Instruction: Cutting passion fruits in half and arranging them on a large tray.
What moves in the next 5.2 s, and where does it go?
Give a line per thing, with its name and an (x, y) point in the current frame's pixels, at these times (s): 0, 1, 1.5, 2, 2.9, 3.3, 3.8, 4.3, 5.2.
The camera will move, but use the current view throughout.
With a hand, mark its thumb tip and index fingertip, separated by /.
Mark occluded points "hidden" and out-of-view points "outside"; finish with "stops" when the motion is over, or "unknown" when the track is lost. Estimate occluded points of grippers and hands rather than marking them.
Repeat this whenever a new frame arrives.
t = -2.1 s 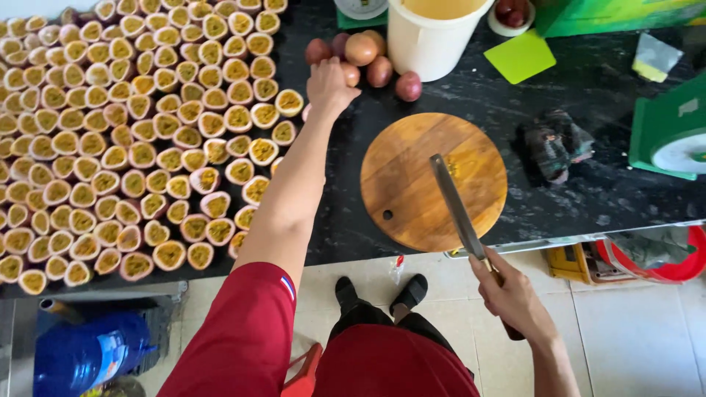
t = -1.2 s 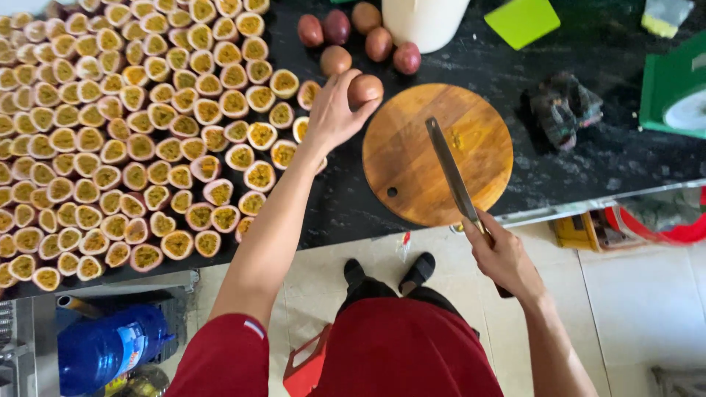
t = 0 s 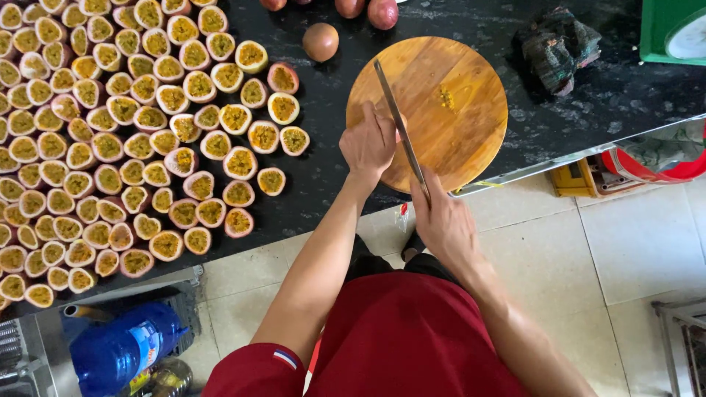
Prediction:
large kitchen knife: (406, 143) (420, 165) (409, 155) (413, 172) (463, 157) (481, 156) (466, 161) (475, 164) (464, 165)
orange-brown passion fruit: (388, 128) (377, 123) (366, 131) (364, 114) (293, 48) (254, 32) stops
passion fruit half: hidden (422, 122) (422, 122) (422, 122) (422, 122) (422, 122) (422, 122) (428, 128) (412, 100)
left hand: (390, 114)/(378, 119) (371, 114)/(365, 105) (377, 150)/(362, 115) (376, 130)/(356, 99) (319, 54)/(292, 41) (271, 47)/(243, 32) (340, 63)/(330, 34) (420, 154)/(426, 109) (422, 116)/(407, 82)
right hand: (415, 191)/(423, 169) (429, 203)/(433, 185) (424, 198)/(431, 179) (430, 210)/(434, 182) (469, 204)/(477, 178) (485, 206)/(497, 184) (479, 207)/(486, 185) (484, 206)/(491, 188) (472, 213)/(479, 183)

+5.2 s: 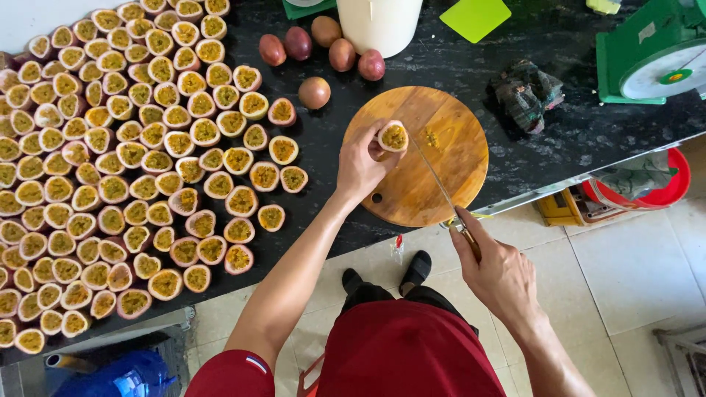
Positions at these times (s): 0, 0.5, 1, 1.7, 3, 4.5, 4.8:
large kitchen knife: (445, 193) (451, 188) (447, 206) (475, 174) (441, 167) (393, 195) (393, 189)
passion fruit half: (393, 137) (304, 139) (297, 129) stops
tan passion fruit: (314, 93) (314, 93) (314, 93) (342, 97) (385, 159) (383, 153) (370, 152)
left hand: (403, 151)/(388, 121) (318, 149)/(298, 130) (322, 125)/(295, 103) (350, 99)/(333, 91) (376, 150)/(368, 139) (365, 142)/(366, 145) (368, 139)/(362, 144)
right hand: (455, 238)/(460, 210) (459, 230)/(465, 210) (459, 232)/(456, 234) (485, 207)/(481, 200) (439, 209)/(448, 191) (400, 233)/(407, 213) (400, 223)/(407, 205)

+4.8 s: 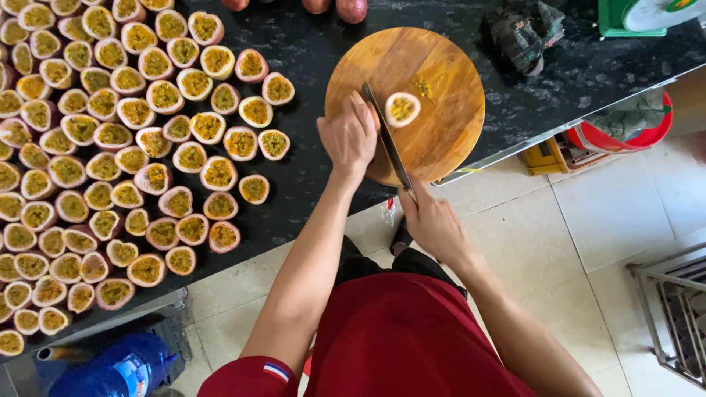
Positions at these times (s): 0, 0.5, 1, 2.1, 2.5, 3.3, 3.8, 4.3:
large kitchen knife: (395, 158) (405, 151) (441, 148) (435, 180) (463, 155) (450, 158) (434, 119) (414, 135)
tan passion fruit: (367, 117) (343, 130) (254, 35) (244, 45) stops
passion fruit half: (402, 108) (402, 108) (402, 108) (278, 61) (196, 16) (198, 8) (199, 2) hidden
red passion fruit: (235, 2) (235, 2) (235, 2) (235, 2) (235, 2) (250, 8) (342, 103) (389, 128)
left hand: (364, 103)/(357, 108) (358, 144)/(337, 108) (275, 41)/(235, 34) (293, 66)/(273, 60) (217, 22)/(194, 29) (267, 34)/(255, 4) (330, 83)/(330, 97) (376, 118)/(369, 106)
right hand: (404, 194)/(411, 173) (427, 198)/(428, 174) (453, 185)/(453, 167) (466, 202)/(458, 197) (471, 178)/(468, 180) (452, 181)/(454, 182) (450, 167)/(454, 146) (433, 175)/(434, 155)

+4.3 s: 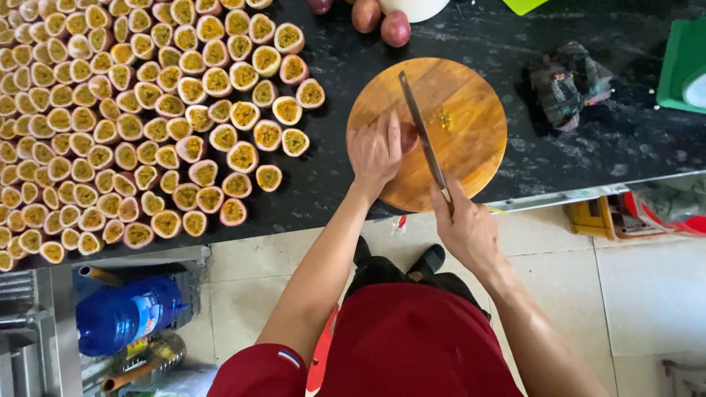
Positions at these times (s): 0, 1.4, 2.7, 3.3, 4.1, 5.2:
large kitchen knife: (427, 149) (409, 154) (413, 195) (416, 180) (466, 175) (462, 179)
red passion fruit: (403, 137) (404, 136) (361, 131) (344, 126) (309, 117) (309, 117)
passion fruit half: hidden hidden (417, 133) (417, 133) (416, 138) (288, 176)
left hand: (395, 125)/(393, 113) (398, 123)/(391, 132) (379, 143)/(360, 114) (361, 137)/(339, 109) (431, 159)/(417, 115) (302, 185)/(282, 156)
right hand: (437, 192)/(443, 172) (410, 201)/(421, 182) (412, 224)/(420, 198) (422, 224)/(430, 195) (468, 218)/(479, 197) (469, 206)/(468, 197)

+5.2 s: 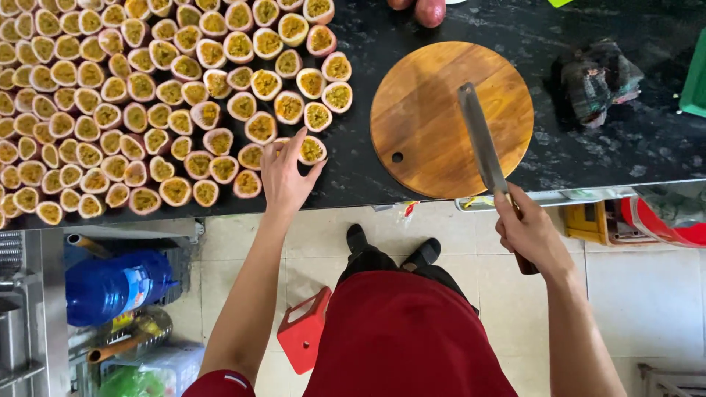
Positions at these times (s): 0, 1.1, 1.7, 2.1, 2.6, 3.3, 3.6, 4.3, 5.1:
large kitchen knife: (491, 168) (444, 201) (519, 125) (465, 146) (429, 120) (419, 131) (431, 158) stops
pinkish-purple passion fruit: (430, 11) (409, 11) (411, 123) (418, 120) (414, 118) (416, 113) (420, 109) (392, 124) (268, 179)
left hand: (321, 162)/(305, 129) (422, 17)/outside (408, 107)/(403, 105) (414, 107)/(411, 107) (414, 98)/(414, 108) (410, 99)/(403, 96) (408, 94)/(404, 97) (403, 139)/(385, 106) (283, 182)/(254, 171)
right hand: (497, 196)/(493, 187) (461, 226)/(457, 215) (503, 184)/(512, 165) (462, 186)/(473, 168) (429, 173)/(441, 153) (421, 169)/(433, 153) (432, 201)/(443, 183) (435, 203)/(444, 181) (433, 198)/(444, 179)

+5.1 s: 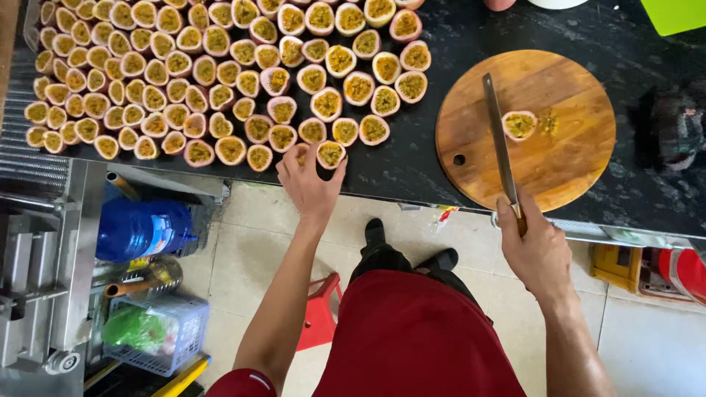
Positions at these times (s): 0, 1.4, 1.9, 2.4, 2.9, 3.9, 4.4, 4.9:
large kitchen knife: (505, 165) (570, 188) (572, 200) (610, 162) (574, 165) (518, 128) (511, 138) (500, 158)
pinkish-purple passion fruit: (330, 154) (345, 148) stops
passion fruit half: (518, 125) (414, 121) stops
reddish-brown passion fruit: (499, 3) (499, 3) (499, 3) outside (481, 92) (495, 122) (499, 121) (488, 112)
left hand: (342, 161)/(317, 144) (422, 136)/(415, 106) (456, 103)/(443, 71) (505, 14)/outside (466, 53)/(476, 72) (495, 103)/(491, 113) (506, 111)/(485, 110) (494, 97)/(482, 102)
right hand: (500, 207)/(514, 190) (571, 217)/(559, 212) (575, 231)/(567, 221) (589, 216)/(602, 198) (561, 214)/(575, 196) (505, 178)/(522, 159) (495, 197)/(511, 179) (493, 199)/(507, 185)

